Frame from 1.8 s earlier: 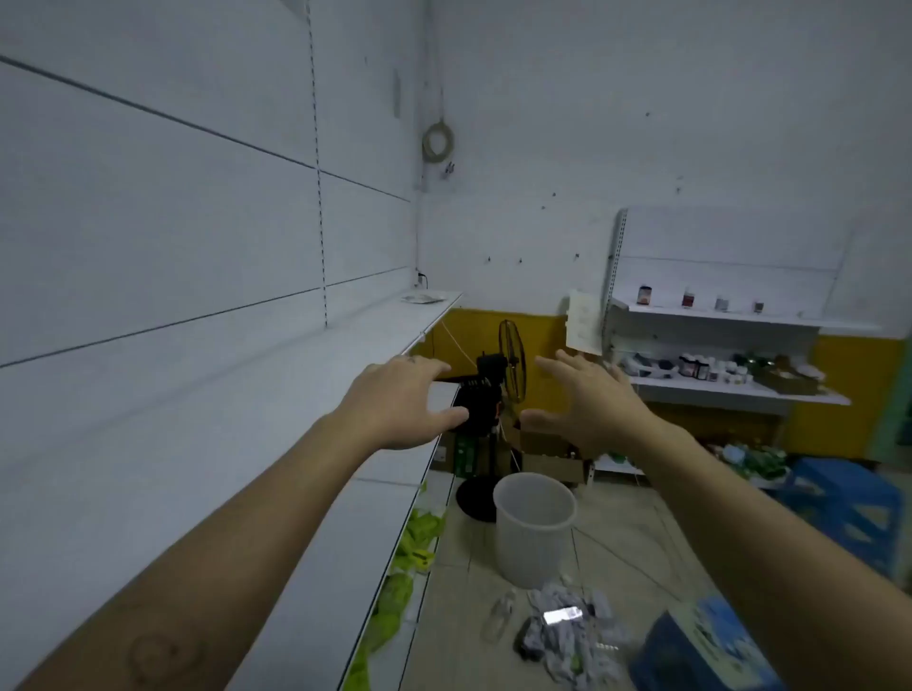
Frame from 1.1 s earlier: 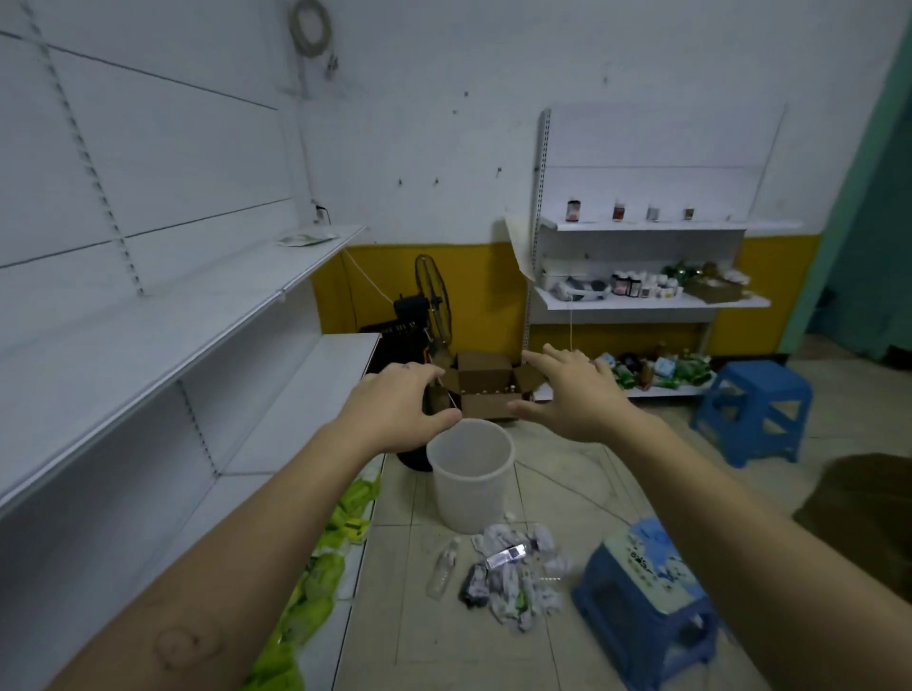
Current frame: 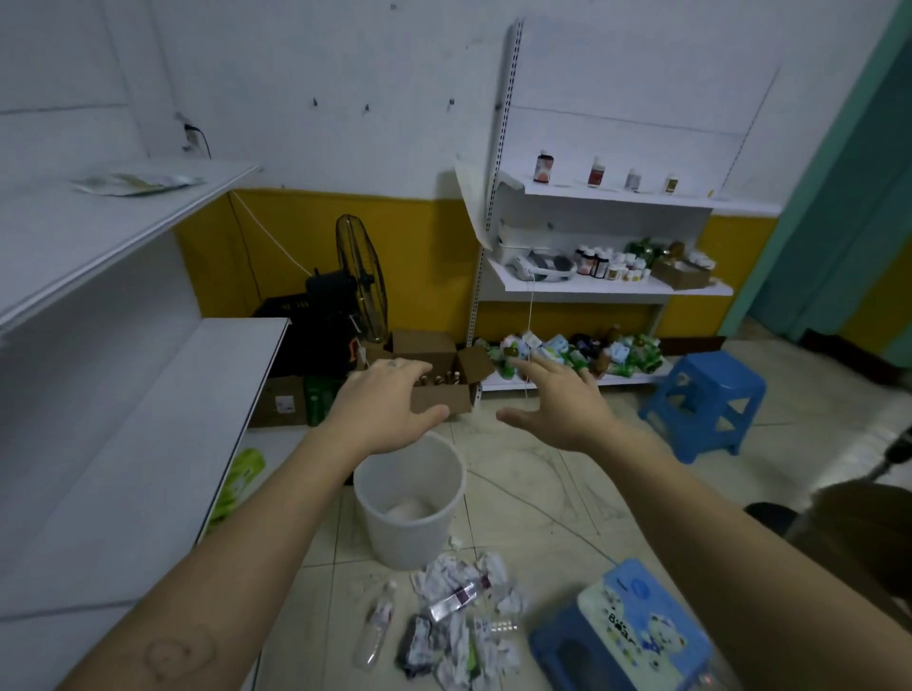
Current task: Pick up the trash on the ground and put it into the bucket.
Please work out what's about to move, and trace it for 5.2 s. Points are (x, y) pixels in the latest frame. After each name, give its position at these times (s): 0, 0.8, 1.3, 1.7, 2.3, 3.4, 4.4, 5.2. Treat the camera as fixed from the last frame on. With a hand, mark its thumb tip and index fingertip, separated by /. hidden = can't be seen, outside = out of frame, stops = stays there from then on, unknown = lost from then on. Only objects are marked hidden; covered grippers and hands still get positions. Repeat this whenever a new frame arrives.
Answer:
clear bottle with purple cap and label: (457, 598) (457, 598) (457, 598) (457, 598) (457, 598) (457, 598) (465, 603) (420, 570)
crumpled white tissue: hidden hidden hidden hidden hidden hidden (461, 586) (441, 534)
left hand: (452, 404)/(431, 357) (476, 362)/(445, 338) (419, 345)/(392, 326) (400, 375)/(373, 360) (418, 444)/(392, 437) (484, 544)/(460, 543) (449, 598)/(438, 579) (459, 558)/(427, 578)
right hand: (493, 408)/(511, 354) (490, 358)/(484, 324) (442, 350)/(436, 319) (419, 372)/(406, 343) (425, 435)/(407, 414) (493, 536)/(471, 519) (468, 572)/(468, 572) (474, 522)/(469, 520)

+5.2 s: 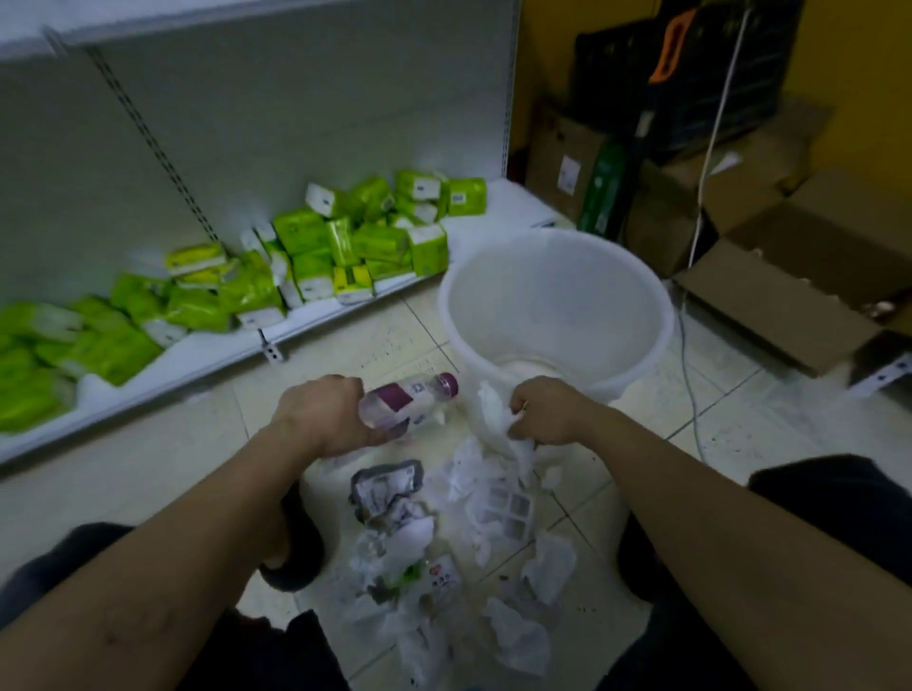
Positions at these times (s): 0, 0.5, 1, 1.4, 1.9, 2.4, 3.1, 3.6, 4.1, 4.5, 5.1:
clear bottle with purple cap and label: (403, 400) (465, 291) (520, 315) (549, 381) stops
clear bottle with white cap and red-white label: (391, 424) (391, 424) (391, 424) (391, 424) (391, 424) (391, 424) (398, 440) (394, 387) (427, 305) (490, 277) (521, 373)
crumpled white tissue: (500, 417) (545, 317) hidden hidden hidden (564, 389) stops
crumpled white tissue: hidden hidden hidden hidden hidden (453, 466) (455, 485) (452, 448) (526, 315) (573, 299) hidden
left hand: (404, 430)/(359, 399) (470, 315)/(431, 281) (529, 299)/(500, 285) (506, 350)/(500, 324) (412, 452)/(395, 414) (397, 458)/(390, 424) (394, 447)/(372, 428) (376, 413)/(356, 379) (429, 344)/(391, 298) (515, 296)/(474, 273) (505, 329)/(483, 299)
right hand: (512, 435)/(515, 427) (562, 319)/(571, 322) (569, 323)/(584, 298) (543, 346)/(549, 306) (451, 456)/(449, 416) (456, 478)/(460, 454) (462, 480)/(467, 485) (446, 460)/(456, 431) (524, 321)/(540, 326) (569, 303)/(579, 302) (553, 349)/(554, 322)

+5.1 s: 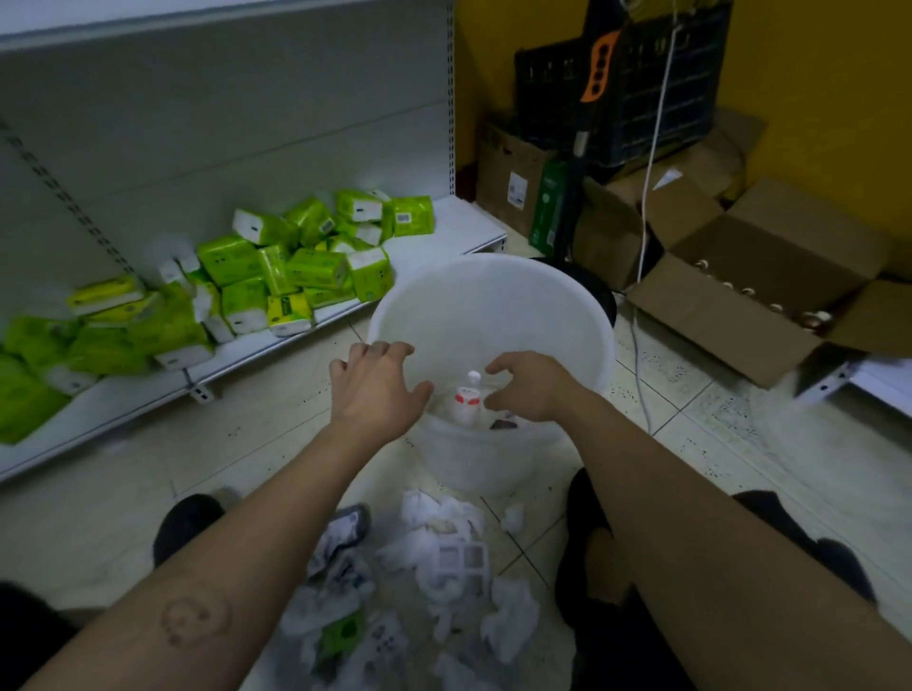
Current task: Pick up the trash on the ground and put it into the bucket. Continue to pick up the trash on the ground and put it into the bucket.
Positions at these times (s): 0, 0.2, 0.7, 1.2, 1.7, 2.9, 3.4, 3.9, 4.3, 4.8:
small crumpled white tissue: (418, 507) (418, 507) (418, 507) (418, 507) (414, 513) (363, 396) (430, 344) hidden hidden hidden
small crumpled white tissue: (459, 513) (459, 513) (459, 513) (459, 513) (442, 510) (467, 386) (512, 360) hidden hidden hidden
left hand: (431, 377)/(408, 342) (404, 433)/(382, 397) (395, 539)/(378, 504) (424, 524)/(422, 505) (415, 526)/(408, 521) (372, 411)/(355, 406) (444, 354)/(434, 342) (449, 411)/(429, 375) (371, 564)/(359, 539) (353, 569)/(345, 563)
right hand: (483, 398)/(487, 364) (457, 448)/(464, 410) (451, 557)/(467, 529) (446, 542)/(452, 527) (448, 539)/(446, 514) (480, 382)/(474, 385) (508, 355)/(521, 342) (464, 420)/(481, 364) (437, 561)/(451, 509) (447, 575)/(447, 556)

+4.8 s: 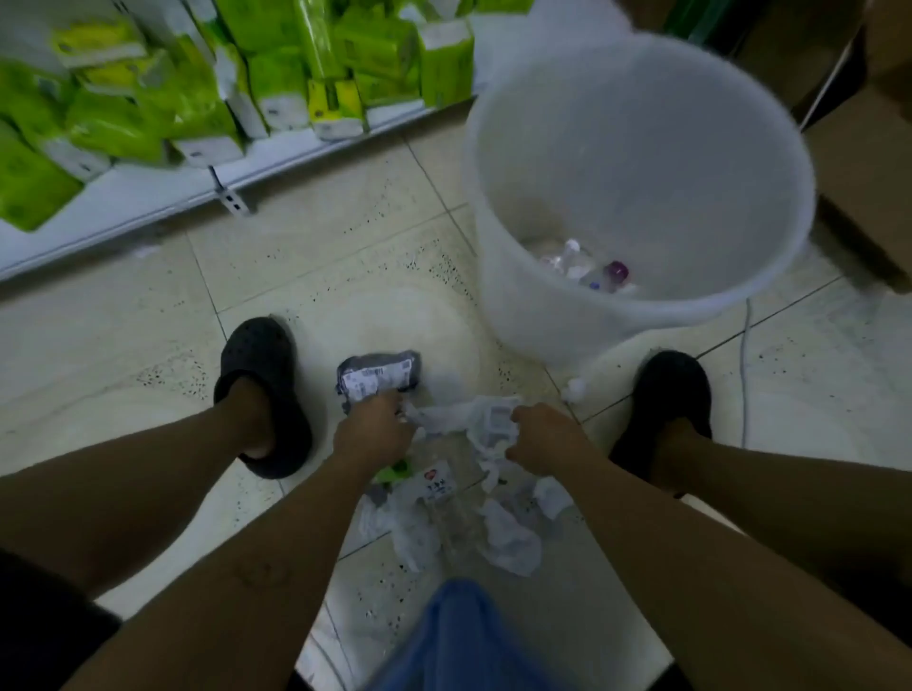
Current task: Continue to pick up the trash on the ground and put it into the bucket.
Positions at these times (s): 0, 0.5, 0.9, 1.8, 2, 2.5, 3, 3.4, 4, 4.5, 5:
crumpled gray bag with white label: (378, 378) (394, 376) (406, 373) (432, 358) (435, 371) (436, 383) (436, 392) (450, 384) (510, 285) (615, 153) (602, 173)
white plastic grid tray: (496, 425) (496, 425) (500, 414) (536, 403) (542, 417) (514, 449) (509, 427) (516, 428) (579, 339) (693, 234) (684, 199)
left hand: (416, 419)/(404, 411) (385, 386)/(372, 355) (395, 392)/(378, 381) (434, 344)/(405, 343) (439, 354)/(407, 350) (439, 365)/(404, 366) (439, 379)/(404, 384) (455, 369)/(417, 375) (517, 267)/(465, 273) (608, 140)/(560, 147) (596, 160)/(566, 157)
right hand: (514, 440)/(511, 420) (506, 443)/(506, 394) (513, 438)/(517, 417) (545, 421)/(537, 418) (541, 434)/(545, 444) (531, 444)/(514, 382) (508, 438)/(518, 424) (529, 413)/(523, 413) (618, 315)/(574, 294) (716, 180)/(713, 179) (726, 159)/(730, 144)

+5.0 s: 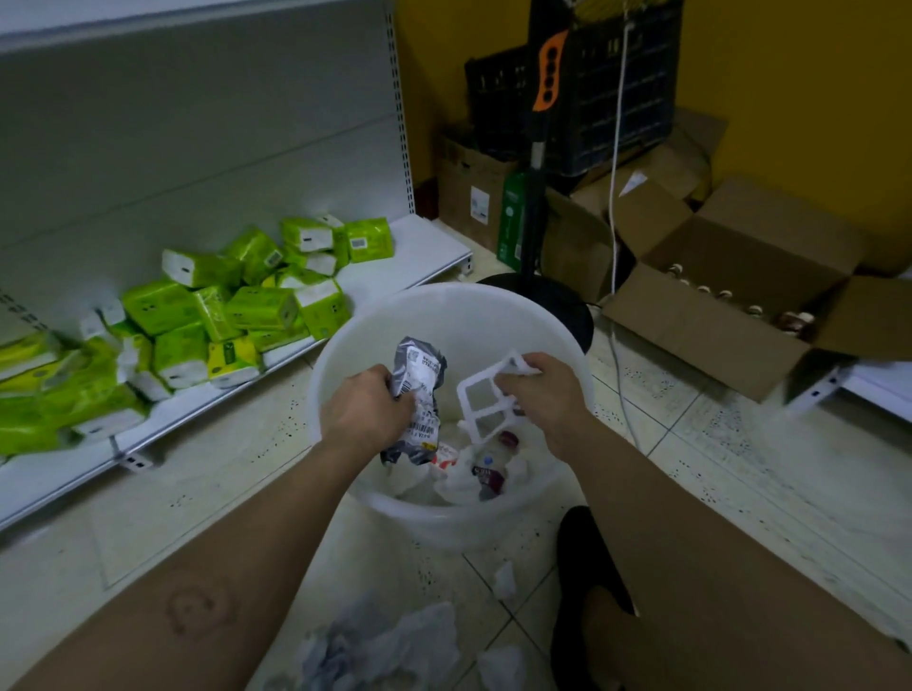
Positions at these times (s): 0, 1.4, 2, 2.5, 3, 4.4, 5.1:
crumpled gray bag with white label: (415, 400) hidden hidden hidden hidden (392, 488) hidden
crumpled printed paper scrap: (331, 654) (331, 654) (332, 663) (318, 644) (308, 541) hidden (487, 422)
white tissue piece: (426, 637) (426, 637) (426, 636) (426, 629) (398, 554) hidden (468, 439)
left hand: (410, 390)/(389, 390) (313, 690)/(297, 652) (328, 662)/(318, 648) (315, 655)/(305, 653) (276, 606)/(258, 580) (400, 457)/(367, 402) outside/(255, 650)
right hand: (500, 374)/(504, 359) (413, 690)/(424, 644) (426, 652)/(428, 628) (429, 641)/(431, 620) (393, 603)/(371, 581) (431, 454)/(453, 385) (348, 685)/(376, 614)

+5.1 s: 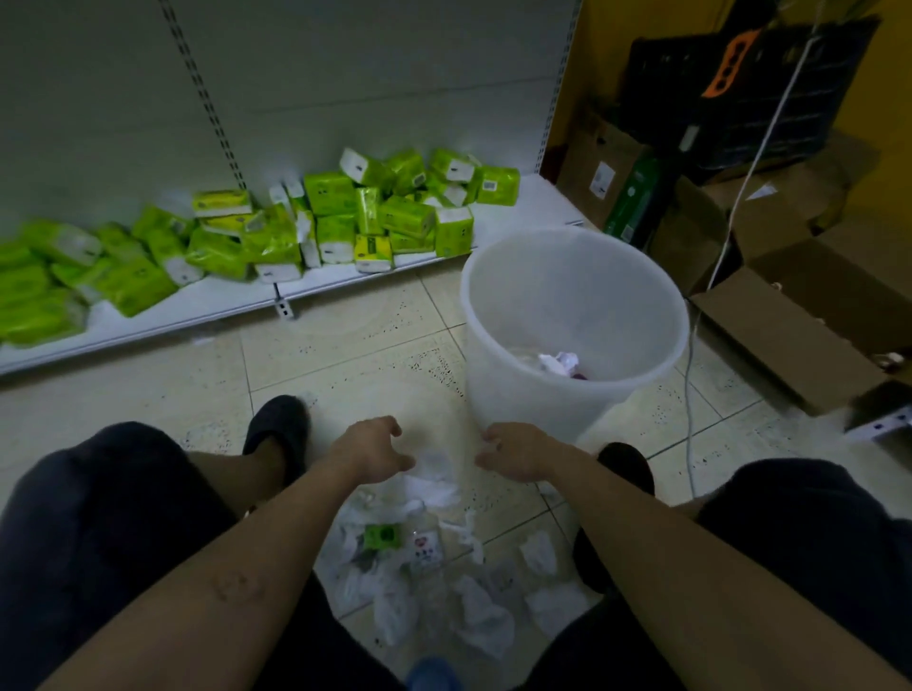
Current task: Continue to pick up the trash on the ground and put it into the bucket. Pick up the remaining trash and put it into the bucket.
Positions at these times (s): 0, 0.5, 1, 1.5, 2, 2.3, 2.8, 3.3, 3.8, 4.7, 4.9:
small white tissue wad: hidden hidden (396, 471) (406, 460) (409, 458) (408, 450) (466, 388) (522, 308) hidden hidden hidden
white tissue strip: (432, 492) (432, 492) (424, 488) (453, 488) (467, 444) (489, 425) (543, 367) (576, 312) hidden hidden hidden
left hand: (416, 460)/(397, 431) (416, 481)/(404, 467) (397, 473)/(390, 462) (402, 461)/(400, 467) (409, 457)/(398, 461) (401, 456)/(407, 462) (467, 392)/(461, 368) (519, 305)/(520, 292) (508, 381)/(496, 360) (469, 500)/(465, 491) (470, 499)/(476, 496)
right hand: (472, 457)/(486, 433) (468, 496)/(478, 487) (437, 493)/(437, 479) (463, 481)/(456, 479) (466, 441)/(470, 451) (491, 418)/(496, 428) (553, 369)/(538, 350) (580, 303)/(575, 298) (541, 381)/(541, 349) (510, 512)/(521, 502) (522, 503)/(531, 492)

